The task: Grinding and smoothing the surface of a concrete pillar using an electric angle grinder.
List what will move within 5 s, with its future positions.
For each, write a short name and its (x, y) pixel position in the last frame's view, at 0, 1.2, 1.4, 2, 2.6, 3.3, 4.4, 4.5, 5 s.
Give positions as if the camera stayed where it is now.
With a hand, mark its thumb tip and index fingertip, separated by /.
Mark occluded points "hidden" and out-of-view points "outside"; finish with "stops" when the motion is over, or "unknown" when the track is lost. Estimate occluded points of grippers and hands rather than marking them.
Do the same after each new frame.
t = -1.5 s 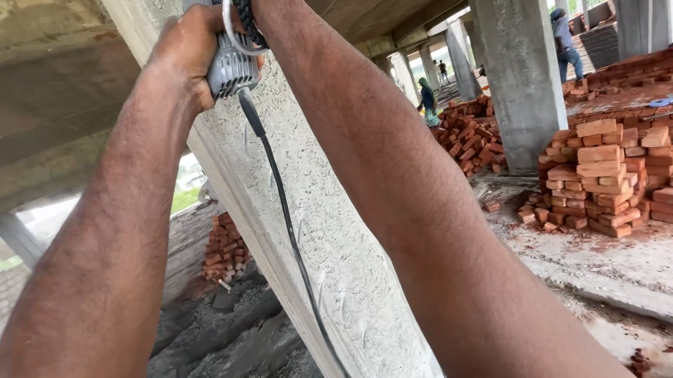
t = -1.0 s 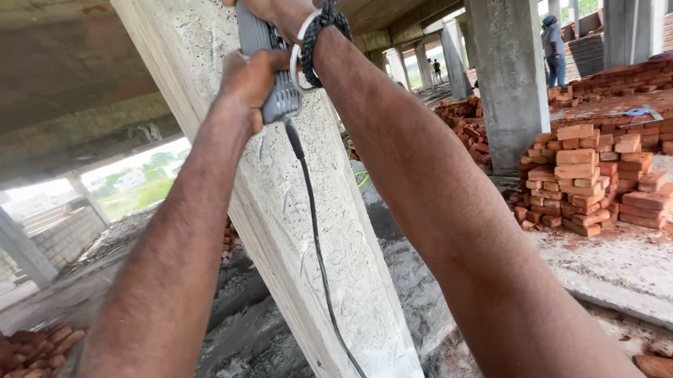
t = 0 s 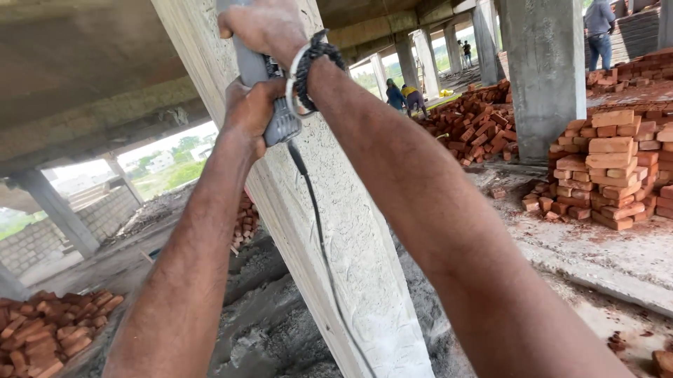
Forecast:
grey corded angle grinder: (256, 63) (277, 89) (277, 87) (274, 107) (269, 120) (301, 125) (297, 174) (296, 174) (315, 174)
left hand: (285, 86)/(279, 81) (301, 107)/(300, 104) (302, 108)/(303, 106) (302, 127)/(292, 121) (299, 138)/(294, 130) (326, 144)/(321, 140) (332, 210)/(323, 193) (334, 208)/(326, 193) (350, 211)/(341, 198)
right hand: (222, 26)/(241, 26) (245, 56)/(259, 58) (251, 53)/(270, 53) (243, 72)/(254, 75) (242, 92)/(253, 95) (274, 96)/(284, 100) (273, 161)/(295, 151) (273, 163)/(294, 153) (293, 163)/(315, 149)

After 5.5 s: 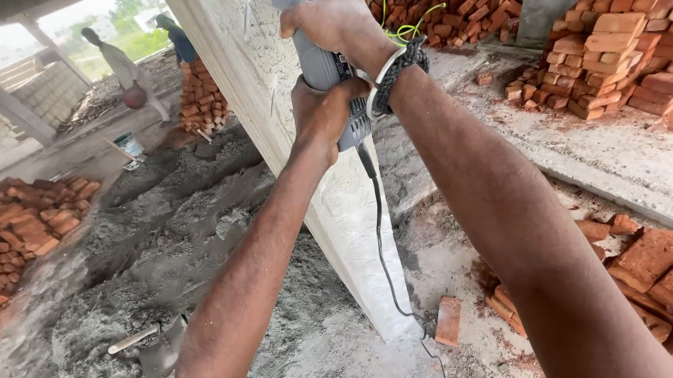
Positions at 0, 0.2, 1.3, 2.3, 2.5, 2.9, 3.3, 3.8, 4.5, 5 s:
grey corded angle grinder: (319, 58) (318, 64) (309, 100) (328, 133) (318, 135) (322, 142) (356, 168) (353, 158) (343, 192) (371, 194)
left hand: (365, 89)/(356, 78) (362, 96)/(350, 82) (347, 148)/(331, 129) (373, 182)/(353, 163) (363, 184)/(346, 171) (363, 190)/(346, 174) (393, 213)/(368, 193) (396, 204)/(370, 187) (388, 237)/(362, 215) (411, 237)/(383, 217)
right hand: (283, 35)/(298, 25) (285, 38)/(310, 16) (285, 102)/(306, 84) (307, 141)/(326, 120) (301, 147)/(323, 132) (301, 150)/(323, 140) (337, 173)/(353, 156) (336, 169)/(355, 153) (330, 202)/(347, 176) (357, 203)/(369, 186)

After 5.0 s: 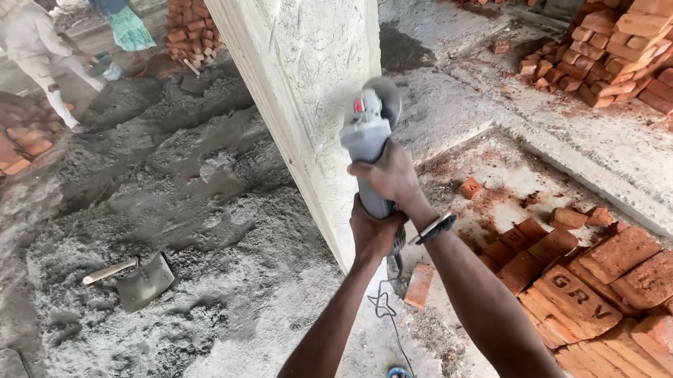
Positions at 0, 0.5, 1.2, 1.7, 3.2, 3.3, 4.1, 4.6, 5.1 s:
grey corded angle grinder: (371, 163) (373, 162) (352, 178) (376, 191) (354, 232) (353, 233) (343, 241) (340, 233) (372, 217)
left hand: (406, 215)/(379, 189) (409, 211)/(386, 190) (388, 225)/(370, 203) (409, 234)/(387, 214) (387, 270)/(367, 253) (386, 270)/(368, 251) (379, 279)/(355, 256) (375, 272)/(357, 250) (399, 260)/(382, 244)
right hand: (355, 171)/(370, 153) (356, 169)/(375, 154) (338, 184)/(359, 166) (361, 195)/(380, 177) (342, 237)/(358, 221) (341, 237)/(359, 220) (333, 247)/(349, 231) (330, 239)/(347, 221) (356, 219)/(370, 204)

